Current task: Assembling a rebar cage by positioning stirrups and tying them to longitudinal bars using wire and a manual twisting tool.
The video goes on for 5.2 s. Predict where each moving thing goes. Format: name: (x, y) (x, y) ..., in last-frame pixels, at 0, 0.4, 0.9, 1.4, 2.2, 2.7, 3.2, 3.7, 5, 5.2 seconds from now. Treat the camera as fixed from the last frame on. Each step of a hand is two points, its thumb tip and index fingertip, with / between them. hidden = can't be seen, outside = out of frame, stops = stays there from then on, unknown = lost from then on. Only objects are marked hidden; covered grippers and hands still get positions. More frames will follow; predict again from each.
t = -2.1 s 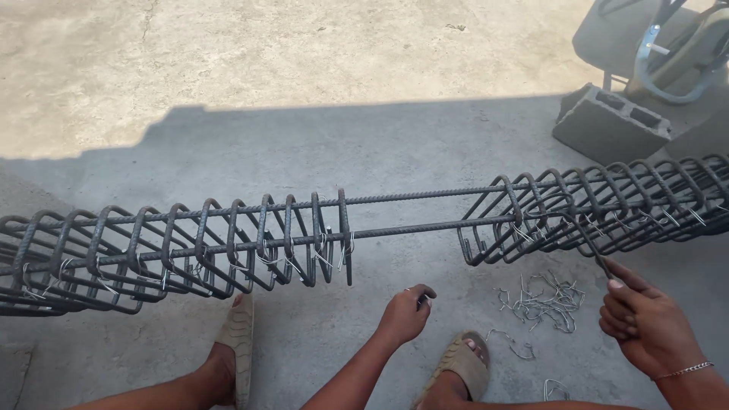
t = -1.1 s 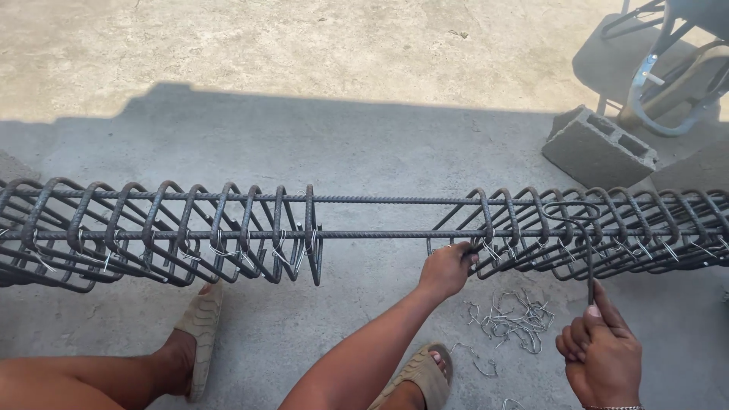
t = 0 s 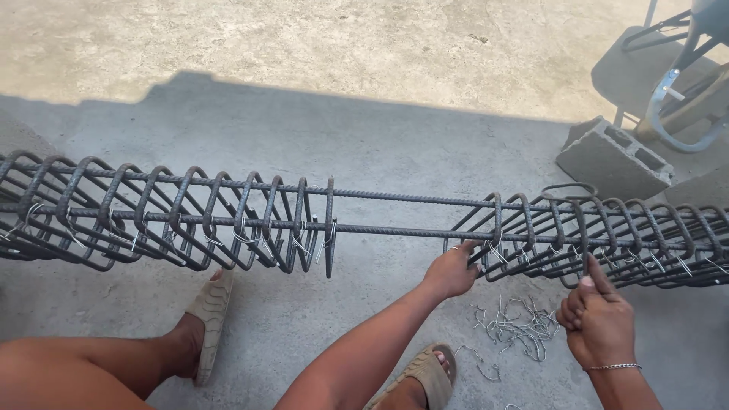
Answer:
looped metal twisting tool: (582, 222) (560, 212) (529, 224) (526, 213) (516, 224) (510, 224) (503, 229) (618, 247) (489, 258) (541, 256)
square rebar stirrup: (478, 233) (470, 231) (469, 229) (478, 228) (465, 231) (467, 225) (455, 230) (457, 227) (437, 232) (442, 232)
left hand: (475, 266)/(476, 242) (481, 262)/(479, 247) (483, 255)/(481, 253) (473, 272)/(473, 249) (470, 270)/(471, 247) (472, 266)/(472, 246) (475, 260)/(472, 245) (469, 250)/(479, 240) (438, 209)/(458, 206) (428, 211)/(460, 206)
right hand: (569, 281)/(570, 254) (560, 271)/(563, 245) (545, 275)/(542, 251) (531, 255)/(517, 263) (514, 268)/(511, 283) (512, 266)/(501, 276) (502, 274)/(491, 285) (590, 302)/(576, 315) (509, 309)/(500, 321) (516, 308)/(507, 322)

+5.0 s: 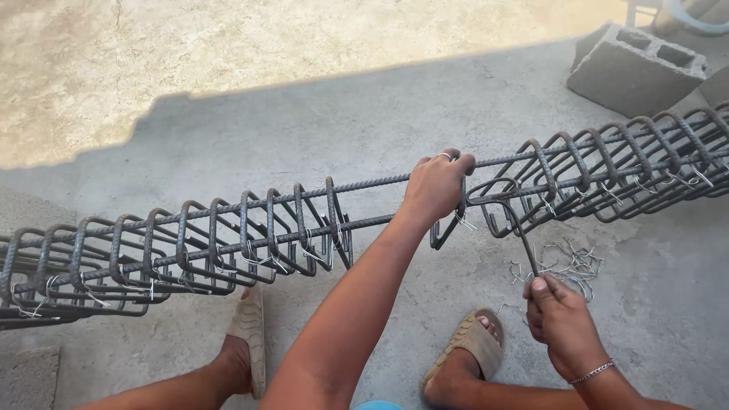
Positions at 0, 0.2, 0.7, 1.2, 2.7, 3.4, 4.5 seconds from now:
looped metal twisting tool: (516, 222) (576, 209) (589, 207) (579, 209) (455, 229) (523, 208) (439, 239)
square rebar stirrup: (452, 207) (458, 206) (447, 209) (444, 209) (419, 210) (403, 211) (381, 209)
left hand: (449, 181)/(471, 173) (439, 186)/(473, 172) (410, 189)/(459, 178) (413, 194)/(451, 190) (417, 247)/(415, 228) (404, 246)/(406, 245) (389, 246)/(392, 245)
right hand: (548, 273)/(541, 288) (556, 271)/(548, 287) (557, 269)/(546, 282) (553, 270)/(541, 283) (485, 286)/(488, 257) (508, 279)/(525, 251) (464, 306)/(463, 275)

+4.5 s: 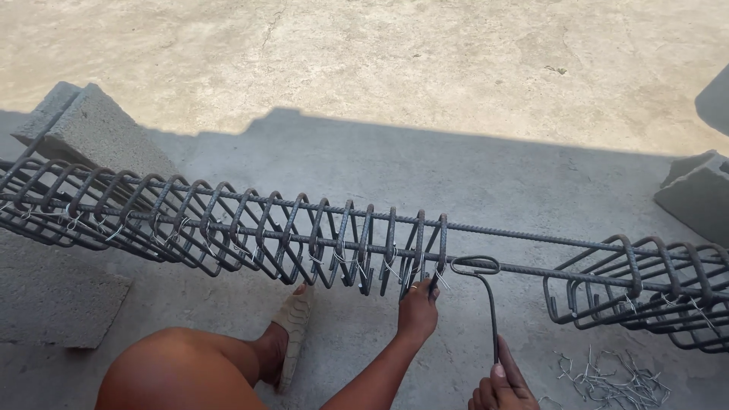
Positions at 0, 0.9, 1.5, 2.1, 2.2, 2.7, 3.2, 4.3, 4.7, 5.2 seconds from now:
looped metal twisting tool: (490, 296) (498, 288) (484, 239) (469, 234) (469, 234) (484, 200) (446, 231) (464, 231) (481, 228) (442, 216)
square rebar stirrup: (436, 253) (438, 253) (444, 254) (444, 256) (445, 256) (444, 254) (445, 250) (455, 252) (453, 254) (449, 253)
left hand: (435, 290)/(438, 290) (433, 289)/(436, 288) (438, 291)/(441, 291) (442, 291)/(443, 289) (441, 291)/(444, 288) (439, 293)/(435, 283) (443, 299)/(430, 277) (445, 290)/(445, 283) (447, 292)/(443, 278) (447, 291)/(439, 277)
right hand: (501, 371)/(506, 340) (505, 374)/(516, 334) (535, 265)/(518, 248) (523, 248)/(506, 240) (523, 248)/(507, 240) (530, 233)/(515, 227) (492, 237)/(485, 240) (479, 291)/(474, 266) (482, 288)/(481, 263) (474, 272)/(466, 246)

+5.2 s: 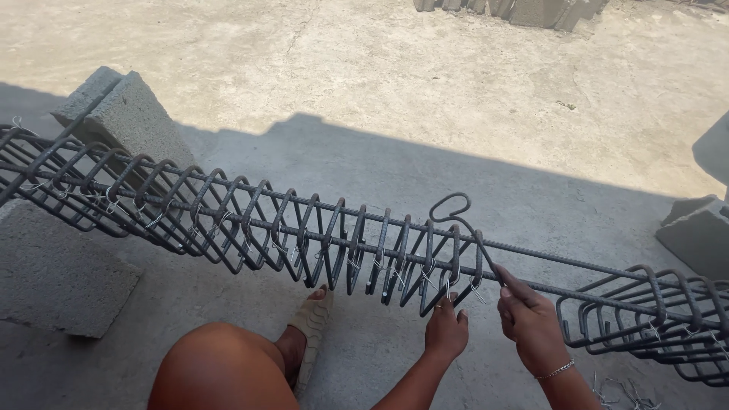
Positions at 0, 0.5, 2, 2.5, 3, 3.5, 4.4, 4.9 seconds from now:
looped metal twisting tool: (474, 233) (453, 248) (475, 261) (520, 226) (512, 258) (495, 266) (513, 252) (509, 244)
square rebar stirrup: (468, 271) (474, 273) (487, 275) (486, 275) (484, 277) (491, 279) (489, 277) (499, 282)
left hand: (465, 310)/(456, 295) (463, 315)/(455, 297) (467, 320)/(459, 304) (465, 320)/(458, 304) (464, 316)/(458, 301) (462, 319)/(455, 301) (457, 317)/(435, 298) (437, 315)/(436, 310)
right hand: (504, 293)/(496, 266) (502, 271)/(483, 259) (526, 286)/(510, 278) (541, 291)/(531, 270) (561, 317)/(548, 290) (557, 300)/(536, 281) (564, 296)/(549, 278) (546, 298)/(535, 278)

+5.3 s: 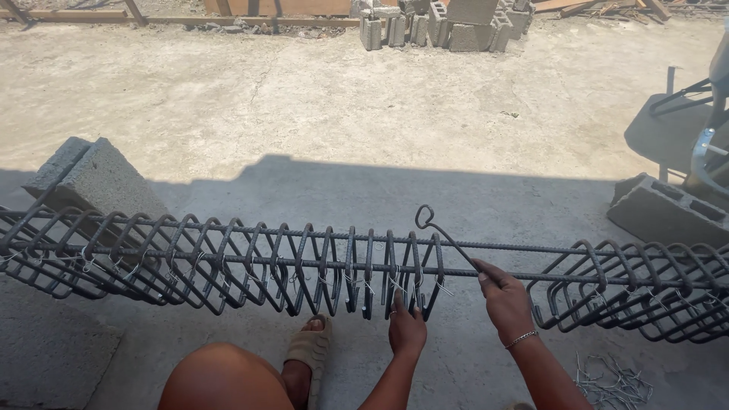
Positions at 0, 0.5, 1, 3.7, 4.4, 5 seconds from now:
looped metal twisting tool: (447, 236) outside outside (675, 324) (646, 311) (646, 290)
left hand: (415, 307)/(398, 289) (418, 314)/(404, 294) (452, 392)/(452, 376) (574, 324)/(594, 332) (548, 318)/(549, 307) (544, 322)/(536, 321)
right hand: (482, 277)/(473, 261) outside outside (683, 389)/(695, 366) (663, 383)/(671, 361) (654, 353)/(663, 331)

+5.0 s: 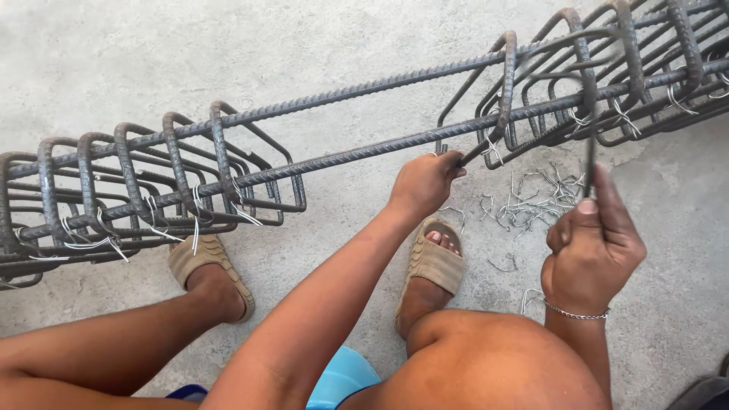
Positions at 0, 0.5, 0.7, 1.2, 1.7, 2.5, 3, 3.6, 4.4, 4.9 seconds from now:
looped metal twisting tool: (591, 108) (577, 91) (546, 97) (493, 109) (498, 106) (554, 92) (538, 104) (464, 133) (422, 120) (409, 127)
square rebar stirrup: (482, 102) (459, 116) (459, 115) (438, 132) (425, 142) (419, 142) (414, 144) (404, 152) (386, 150) (372, 149)
left hand: (465, 167)/(458, 166) (457, 176)/(452, 171) (459, 174)/(455, 171) (444, 189)/(439, 186) (448, 189)/(435, 187) (435, 186)/(430, 189) (425, 186)/(420, 189) (430, 192)/(424, 192) (415, 192)/(411, 189) (399, 195)/(398, 182)
right hand: (582, 198)/(601, 168) (570, 184)/(586, 151) (549, 181)/(560, 148) (502, 189)/(523, 153) (496, 189)/(526, 153) (510, 188)/(542, 152) (514, 198)/(529, 173) (483, 209)/(485, 185) (446, 195)/(445, 177) (441, 191)/(434, 173)

